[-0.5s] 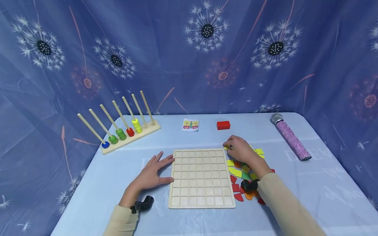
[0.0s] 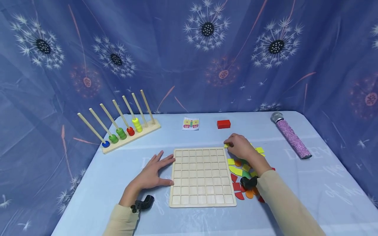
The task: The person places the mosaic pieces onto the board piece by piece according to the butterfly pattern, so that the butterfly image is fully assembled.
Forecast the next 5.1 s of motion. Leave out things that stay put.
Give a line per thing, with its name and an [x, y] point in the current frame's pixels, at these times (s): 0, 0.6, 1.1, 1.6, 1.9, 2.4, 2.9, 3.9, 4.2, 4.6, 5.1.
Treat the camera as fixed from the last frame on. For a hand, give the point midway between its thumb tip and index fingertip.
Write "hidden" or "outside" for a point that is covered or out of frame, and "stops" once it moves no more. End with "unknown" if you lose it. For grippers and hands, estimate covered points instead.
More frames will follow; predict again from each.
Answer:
yellow square tile: [226, 146] [223, 145] [216, 148] [197, 153] [186, 158] [179, 162] stops
right hand: [226, 147] [224, 147] [216, 150] [197, 154] [185, 159] [178, 163] [178, 162] [201, 160] [219, 158] [229, 153] [238, 157]

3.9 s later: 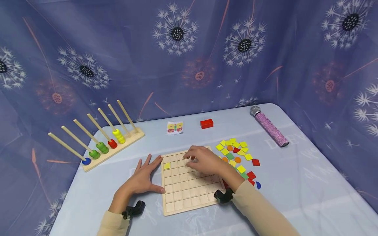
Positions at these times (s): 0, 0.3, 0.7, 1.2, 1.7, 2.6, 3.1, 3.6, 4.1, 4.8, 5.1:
yellow square tile: [216, 160] [216, 160] [216, 160] [216, 160] [217, 159] [200, 156] [187, 160] [175, 164] [171, 164] stops
right hand: [185, 162] [203, 159] [211, 152] [221, 155] [216, 161] [199, 158] [186, 162] [174, 165] [171, 166] [186, 161] [199, 157]

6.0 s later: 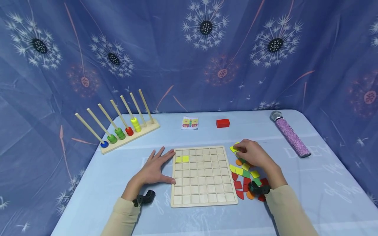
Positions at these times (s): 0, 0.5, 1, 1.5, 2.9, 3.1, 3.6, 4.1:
right hand: [236, 152] [237, 153] [237, 153] [240, 153] [242, 151] [240, 148] [237, 147] [230, 144]

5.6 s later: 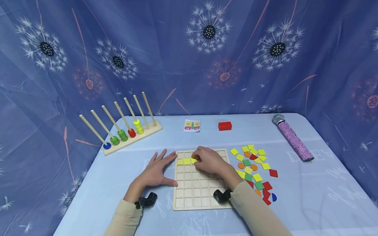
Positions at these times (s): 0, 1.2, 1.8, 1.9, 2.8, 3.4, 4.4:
orange round tile: [247, 155] [247, 155] hidden hidden [245, 155] [218, 159] [203, 160]
right hand: [194, 163] [201, 163] [234, 157] [240, 155] [243, 156] [217, 161] [202, 162]

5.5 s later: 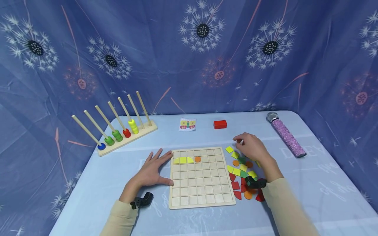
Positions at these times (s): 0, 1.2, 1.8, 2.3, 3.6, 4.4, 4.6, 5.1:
yellow quarter-circle tile: hidden [243, 146] [244, 147] [242, 147] [206, 158] stops
right hand: [235, 144] [242, 147] [244, 149] [242, 149] [206, 160] [212, 158] [222, 154] [237, 149]

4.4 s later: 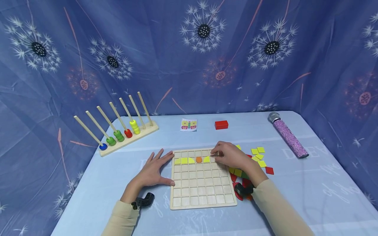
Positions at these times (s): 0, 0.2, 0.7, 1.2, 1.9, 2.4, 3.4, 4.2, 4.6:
yellow square tile: [238, 147] [238, 147] [237, 148] [232, 149] [216, 157] [213, 159] stops
right hand: [213, 158] [223, 154] [239, 149] [233, 150] [216, 158] [214, 160] [226, 151] [231, 152] [240, 156]

